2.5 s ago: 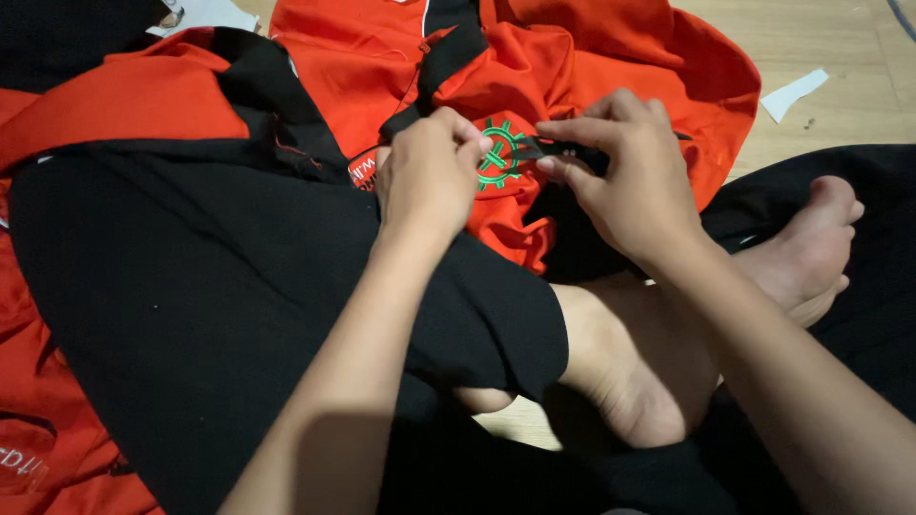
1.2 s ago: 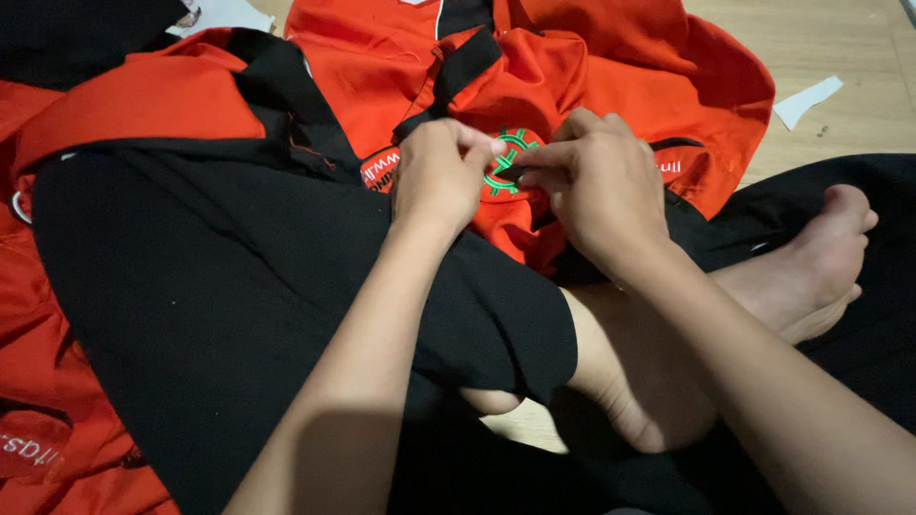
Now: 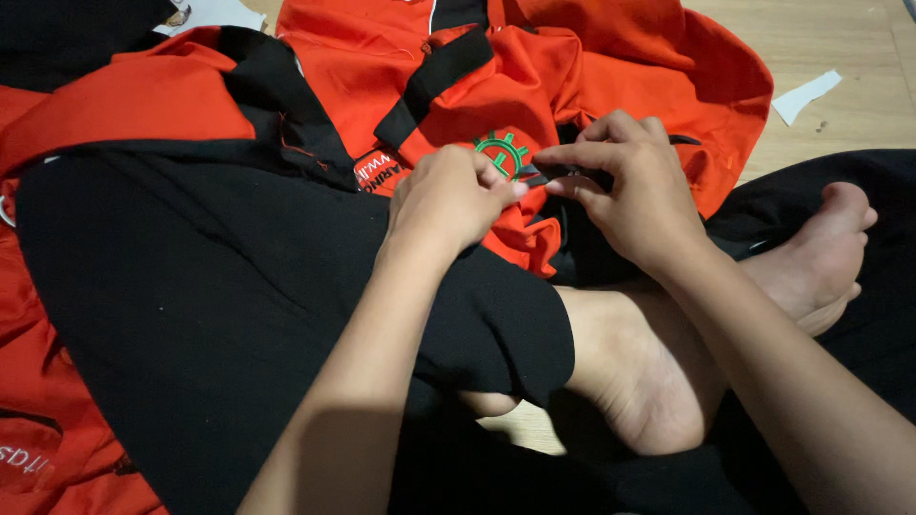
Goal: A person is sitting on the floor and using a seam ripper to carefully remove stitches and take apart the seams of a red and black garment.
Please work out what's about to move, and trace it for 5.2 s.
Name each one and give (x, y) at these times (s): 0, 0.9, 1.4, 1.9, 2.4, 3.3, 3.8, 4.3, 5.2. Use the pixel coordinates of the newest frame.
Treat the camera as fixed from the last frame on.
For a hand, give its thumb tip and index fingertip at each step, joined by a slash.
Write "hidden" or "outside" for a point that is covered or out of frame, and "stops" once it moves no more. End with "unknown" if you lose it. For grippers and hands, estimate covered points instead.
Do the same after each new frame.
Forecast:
red and black shirt with green gear logo: (541, 107) (540, 102) (526, 114) (502, 104) (509, 102) (497, 111) (492, 105) (481, 99) (474, 98)
small black thread snips: (547, 175) (535, 160) (741, 127) (681, 183) (630, 155) (694, 119) (578, 217) (588, 248) (664, 144)
left hand: (524, 188)/(504, 200) (498, 145)/(494, 174) (549, 196)/(505, 106) (478, 200)/(509, 196) (517, 204)/(505, 108) (569, 179)/(563, 183) (556, 196)/(513, 126) (535, 152)/(494, 119) (527, 219)/(491, 127)
right hand: (550, 185)/(537, 152) (545, 167)/(537, 147) (721, 121)/(731, 108) (709, 159)/(704, 132) (620, 153)/(608, 159) (655, 123)/(644, 115) (611, 231)/(564, 204) (608, 244)/(570, 235) (636, 180)/(639, 155)

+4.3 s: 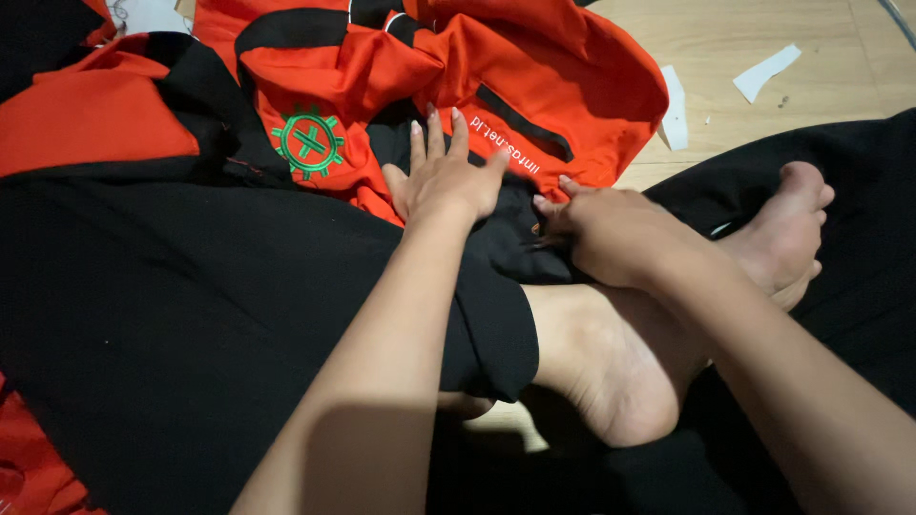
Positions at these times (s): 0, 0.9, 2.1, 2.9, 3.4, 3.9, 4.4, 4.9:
red and black shirt with green gear logo: (437, 97) (431, 95) (415, 97) (431, 104) (451, 110) (456, 113) (499, 116) (490, 117)
small black thread snips: (555, 242) (626, 131) (548, 177) (628, 125) (706, 91) (550, 141) (572, 145) (574, 148)
left hand: (496, 148)/(454, 115) (494, 216)/(451, 124) (497, 134)/(494, 78) (487, 189)/(409, 149) (527, 173)/(404, 125) (508, 209)/(384, 102) (461, 126)/(470, 125) (421, 130)/(345, 107)
right hand: (574, 238)/(537, 229) (601, 169)/(603, 143) (515, 222)/(517, 210) (615, 154)/(627, 138) (673, 132)/(697, 88) (544, 141)/(539, 118) (586, 172)/(604, 120) (589, 177)/(611, 129)

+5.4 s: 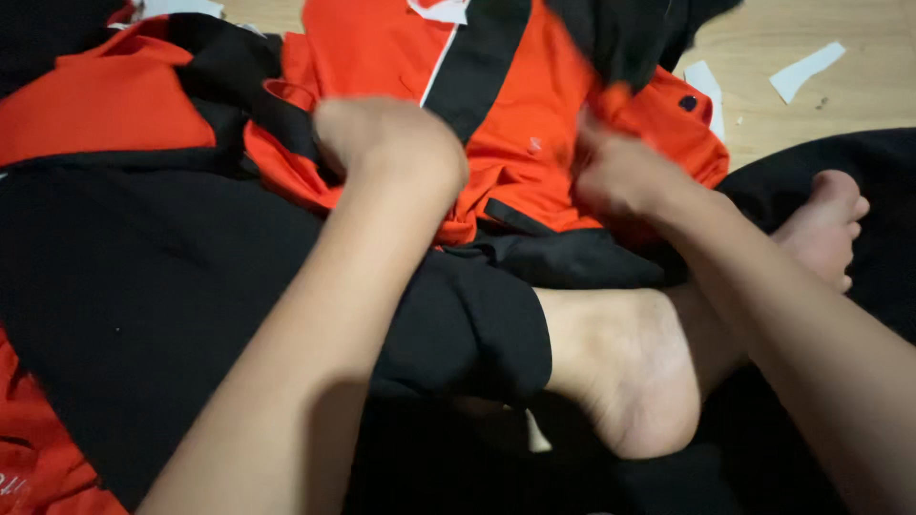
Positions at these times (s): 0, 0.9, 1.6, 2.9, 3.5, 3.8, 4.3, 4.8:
red and black shirt with green gear logo: (501, 114) (503, 126) (516, 116) (512, 126) (485, 118) (479, 114) (476, 109) (465, 93)
small black thread snips: (584, 147) (599, 115) (601, 104) (591, 158) (823, 101) (650, 107) (697, 111) (620, 116)
left hand: (448, 143)/(429, 82) (499, 211)/(497, 211) (516, 137)/(511, 98) (557, 152)/(553, 129) (424, 83)/(417, 57) (436, 9)/outside (413, 65)/(426, 93) (419, 125)/(402, 67)
right hand: (592, 185)/(567, 166) (550, 110)/(556, 101) (575, 101)/(567, 107) (591, 188)/(587, 181) (813, 72)/(806, 59) (608, 88)/(617, 132) (643, 133)/(643, 111) (611, 149)/(627, 109)

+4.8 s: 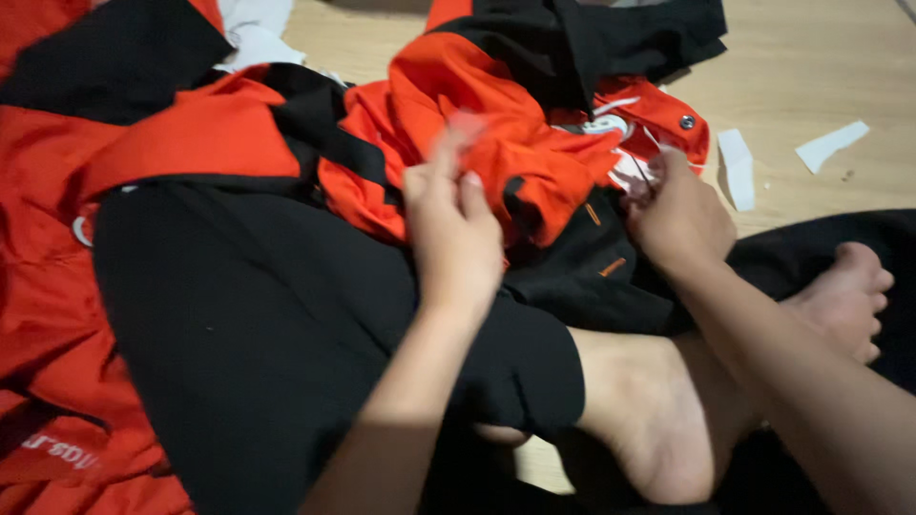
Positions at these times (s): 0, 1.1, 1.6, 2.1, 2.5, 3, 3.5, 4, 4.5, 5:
red and black shirt with green gear logo: (508, 150) (527, 148) (543, 173) (543, 177) (561, 184) (535, 191) (521, 185) stops
small black thread snips: (647, 177) (655, 174) (699, 196) (748, 179) (792, 153) (675, 171) (683, 158) (697, 151) stops
left hand: (469, 178)/(459, 129) (567, 218)/(535, 184) (622, 154)/(612, 128) (680, 101)/(634, 106) (648, 93)/(619, 110) (577, 90)/(567, 100) (560, 103)/(572, 109) (596, 146)/(588, 149) (609, 164)/(588, 173) (613, 162)/(598, 165)
right hand: (637, 207)/(653, 171) (628, 179)/(623, 167) (669, 158)/(659, 156) (713, 157)/(710, 145) (732, 118)/(738, 136) (678, 113)/(670, 156) (622, 144)/(624, 143) (638, 143)/(631, 162) (638, 133)/(659, 161) (652, 127)/(663, 175)

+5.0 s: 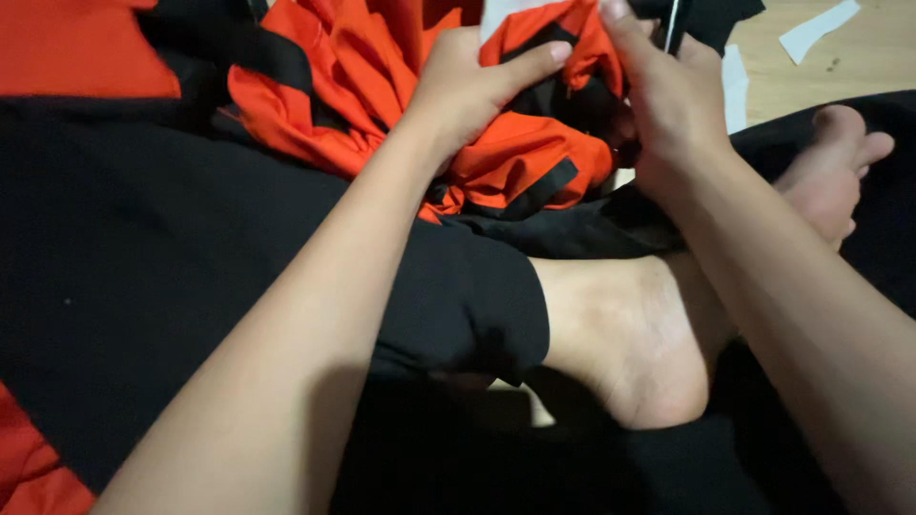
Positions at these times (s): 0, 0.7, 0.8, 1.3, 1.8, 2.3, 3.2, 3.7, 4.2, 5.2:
red and black shirt with green gear logo: (458, 97) (462, 85) (467, 83) (449, 86) (467, 65) (463, 72) (452, 77) stops
small black thread snips: (674, 29) (648, 26) (660, 17) outside outside (638, 6) (600, 30) (611, 29) (623, 33) (604, 28)
left hand: (566, 50)/(550, 59) (555, 20)/(549, 31) (561, 23)/(550, 30) outside/(510, 50) outside/(569, 46) (555, 5)/(553, 44) (573, 41)/(583, 48) (564, 27)/(580, 41) (555, 23)/(578, 26) (561, 31)/(581, 40)
right hand: outside/(627, 63) (591, 22)/(593, 36) (602, 12)/(599, 40) outside outside/(619, 14) (628, 23)/outside (610, 46)/(575, 18) (612, 44)/(579, 20) (627, 40)/(593, 33) (612, 34)/(576, 29)

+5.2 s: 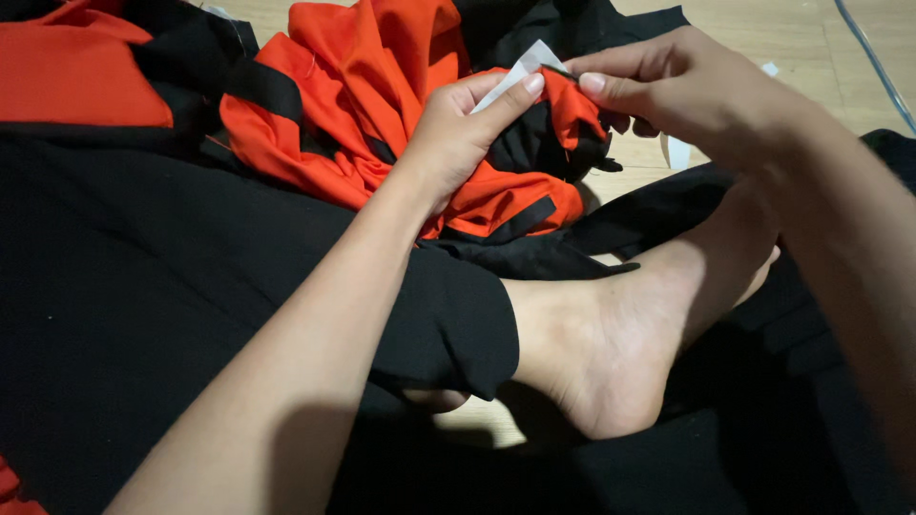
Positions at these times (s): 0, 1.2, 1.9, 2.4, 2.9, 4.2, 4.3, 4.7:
red and black shirt with green gear logo: (437, 114) (444, 113) (447, 113) (453, 105) (452, 107) (446, 115) stops
small black thread snips: (572, 79) (663, 46) (630, 78) (616, 77) (601, 77) (573, 100) (567, 104) (558, 109)
left hand: (536, 80)/(553, 87) (545, 83)/(547, 101) (551, 92)/(537, 115) (548, 94)/(531, 114) (553, 102)/(541, 104) (572, 129)/(533, 147) (574, 131)/(549, 139) (579, 148)/(562, 137)
right hand: (579, 84)/(549, 77) (622, 30)/(635, 50) (637, 18)/(592, 65) (611, 69)/(586, 88) (610, 68)/(592, 86) (577, 89)/(562, 114) (575, 92)/(558, 116) (564, 101)/(541, 116)

